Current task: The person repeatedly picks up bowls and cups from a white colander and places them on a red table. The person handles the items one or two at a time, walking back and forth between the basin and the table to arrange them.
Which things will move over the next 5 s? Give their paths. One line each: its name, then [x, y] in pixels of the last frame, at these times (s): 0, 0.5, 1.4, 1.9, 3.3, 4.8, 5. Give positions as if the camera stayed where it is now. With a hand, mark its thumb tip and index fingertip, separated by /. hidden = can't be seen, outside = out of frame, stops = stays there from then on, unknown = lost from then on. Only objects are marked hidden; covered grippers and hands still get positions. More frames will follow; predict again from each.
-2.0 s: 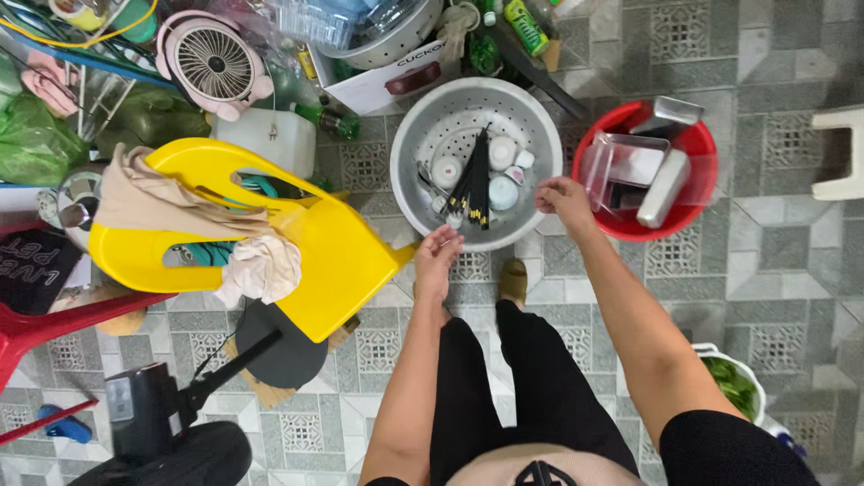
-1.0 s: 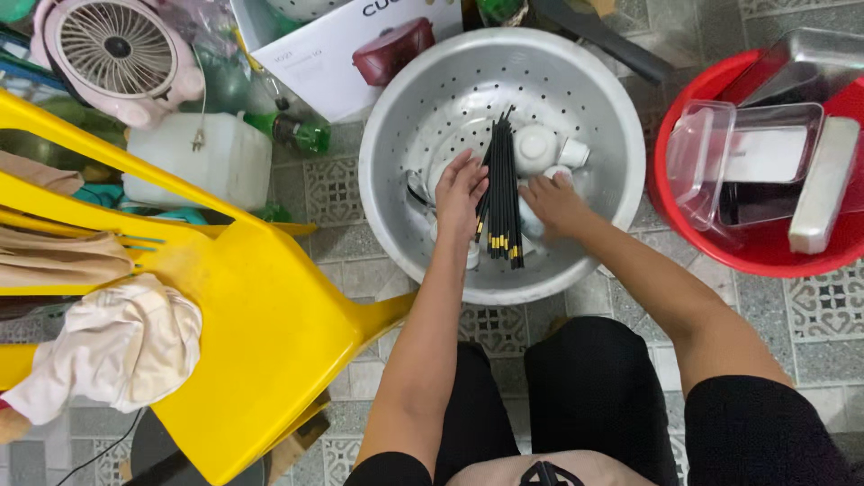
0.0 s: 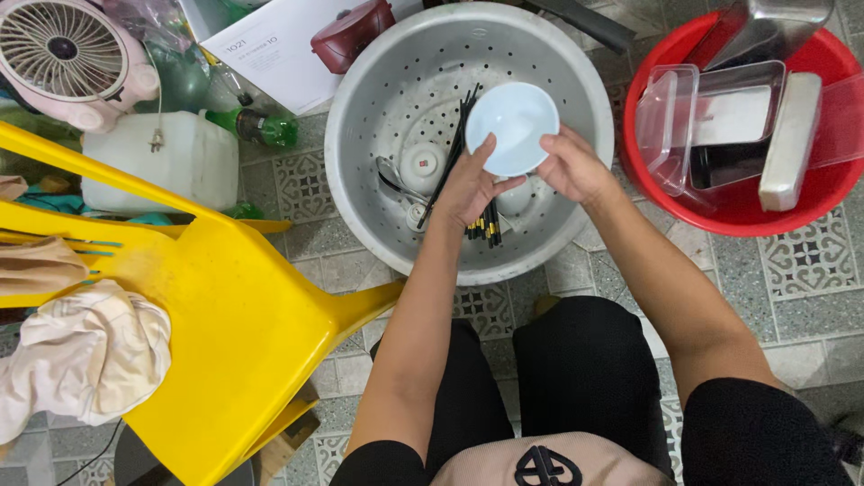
light blue bowl: [512, 128] [439, 125] [423, 125] [415, 135] [155, 117] hidden hidden
white ceramic bowl: [512, 122] [508, 134] [505, 131] [507, 124] [442, 61] outside outside
left hand: [491, 142]/[500, 130] [426, 149]/[421, 132] [426, 157]/[418, 141] [422, 164]/[413, 147] [387, 235]/[399, 221] outside outside
right hand: [545, 136]/[522, 114] [509, 145]/[521, 100] [512, 156]/[506, 108] [512, 157]/[510, 96] [503, 75]/[474, 58] outside outside

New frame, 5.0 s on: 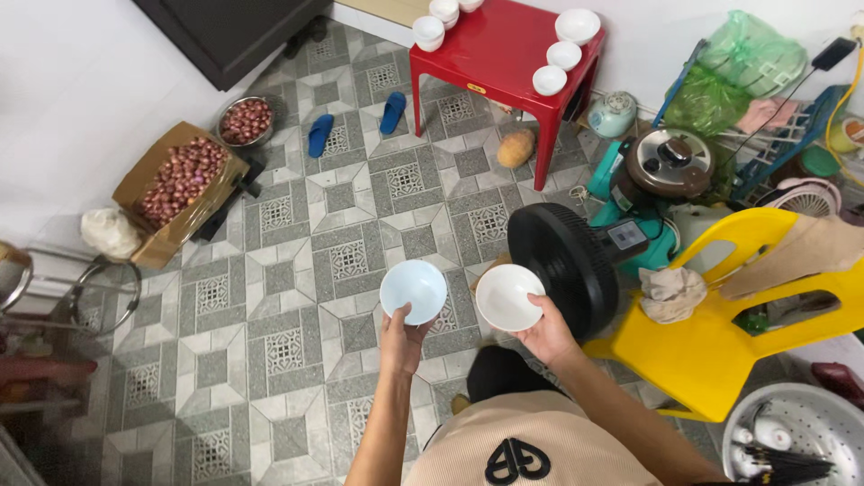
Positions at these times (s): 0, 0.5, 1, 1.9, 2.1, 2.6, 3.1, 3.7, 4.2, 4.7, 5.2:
light blue bowl: [413, 292] [395, 122] [448, 8] outside outside outside outside outside outside [589, 10] [572, 27]
white ceramic bowl: [510, 297] [485, 168] [520, 95] [571, 48] [579, 28] [579, 19] [571, 25] [566, 16] outside stops
left hand: [407, 306]/[404, 288] [397, 177]/[400, 172] [439, 76]/[446, 80] [494, 23]/[499, 23] [496, 24]/[500, 25] [500, 26]/[501, 27] [501, 25]/[501, 27] [501, 30]/[501, 32] [524, 44]/[528, 42] [549, 43]/[548, 48] [528, 53]/[527, 56]
right hand: [533, 295]/[510, 288] [507, 173]/[495, 170] [540, 111]/[534, 114] [576, 69]/[575, 75] [581, 54]/[587, 56] [586, 43]/[597, 40] [579, 49]/[588, 49] [573, 39]/[583, 44] [557, 41]/[559, 45] [568, 83]/[568, 84] [559, 90]/[565, 89]

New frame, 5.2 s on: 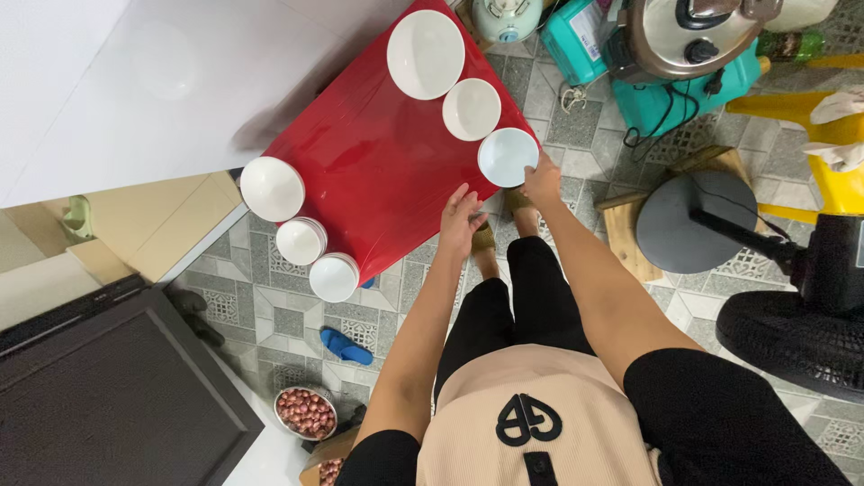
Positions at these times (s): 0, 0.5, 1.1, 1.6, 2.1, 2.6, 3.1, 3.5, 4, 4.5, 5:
light blue bowl: [508, 157] [509, 162] [542, 158] [542, 158] [542, 158] [542, 158] [542, 158] [542, 158] [542, 158] [542, 158] hidden
left hand: [473, 199]/[466, 185] [469, 202]/[465, 189] [477, 209]/[474, 195] [551, 253]/[551, 224] [693, 438]/[720, 411] outside outside outside outside outside outside
right hand: [528, 166]/[532, 154] [526, 166]/[538, 149] [538, 190]/[561, 168] [582, 304]/[601, 291] [675, 466]/[693, 453] outside outside outside outside outside outside

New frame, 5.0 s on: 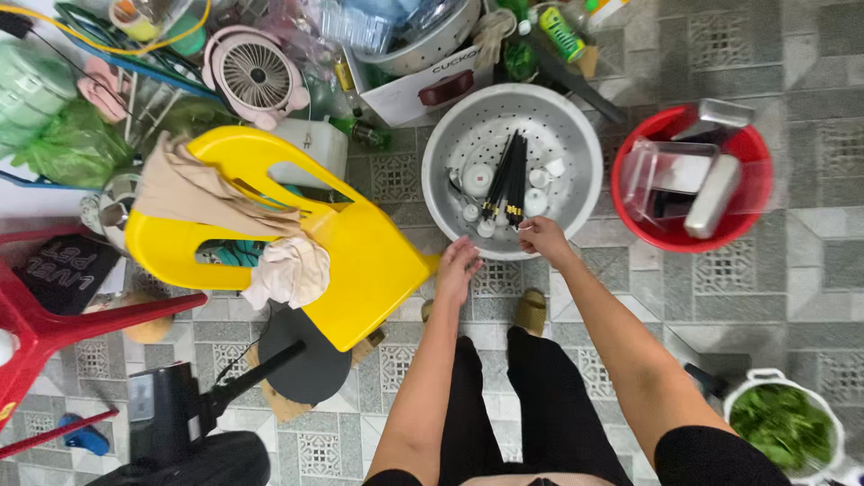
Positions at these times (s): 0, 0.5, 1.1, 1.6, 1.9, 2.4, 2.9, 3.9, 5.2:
white bowl with red base mark: [477, 178] [477, 178] [477, 179] [480, 163] [501, 156] [506, 169] [488, 168] [488, 169] [484, 149]
white ceramic bowl: hidden hidden hidden [508, 210] [508, 210] [508, 210] [508, 210] [506, 212] [519, 143]
left hand: [469, 249]/[466, 238] [457, 190]/[454, 187] [448, 180]/[442, 177] [456, 178]/[451, 174] [471, 167]/[471, 166] [493, 170]/[498, 161] [476, 173]/[472, 164] [477, 172]/[472, 160] [481, 168]/[463, 149]
right hand: [520, 231]/[519, 227] [486, 194]/[490, 173] [482, 193]/[472, 165] [477, 176]/[482, 140] [501, 154]/[508, 129] [522, 171]/[512, 152] [513, 215]/[505, 199] [511, 229]/[497, 189] [532, 148]/[521, 132]

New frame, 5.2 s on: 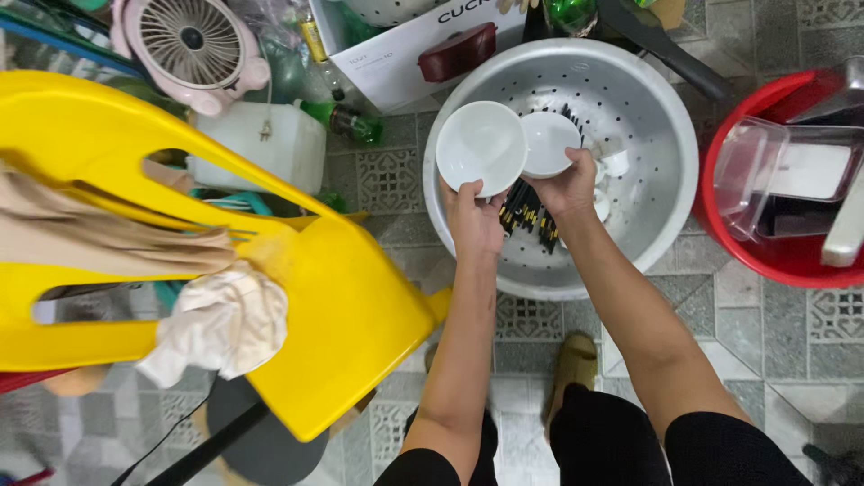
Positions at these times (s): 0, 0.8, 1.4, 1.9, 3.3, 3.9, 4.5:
white bowl with red base mark: [482, 149] hidden hidden outside outside outside outside
white ceramic bowl: [547, 144] outside hidden outside outside outside outside
left hand: [479, 186]/[449, 154] outside outside outside outside outside outside
right hand: [569, 153]/[548, 128] outside/[507, 402] unknown

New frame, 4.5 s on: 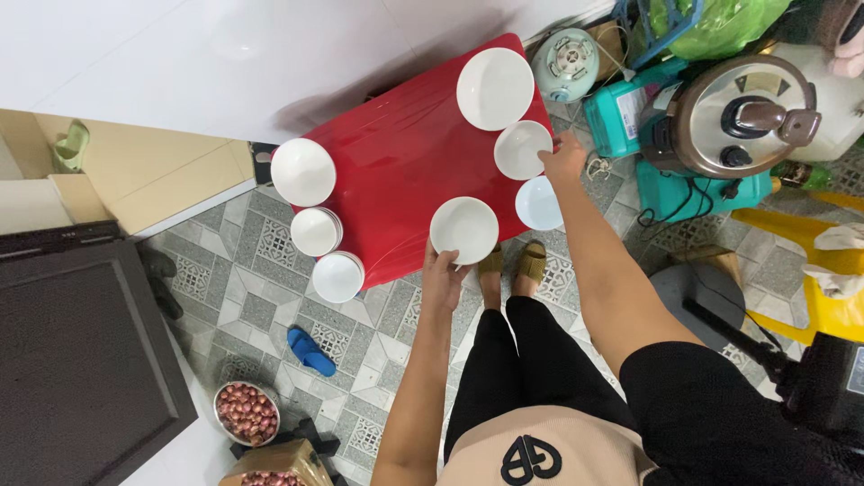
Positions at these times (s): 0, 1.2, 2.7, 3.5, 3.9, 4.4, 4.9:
white bowl with red base mark: [463, 229] [502, 241] [528, 231] stops
white ceramic bowl: [524, 150] [504, 176] stops
left hand: [454, 253]/[444, 227] [490, 260]/[476, 221] [495, 271]/[490, 249] outside outside outside outside
right hand: [539, 152]/[553, 141] [523, 252]/[522, 242] [544, 264]/[563, 252] outside outside outside outside

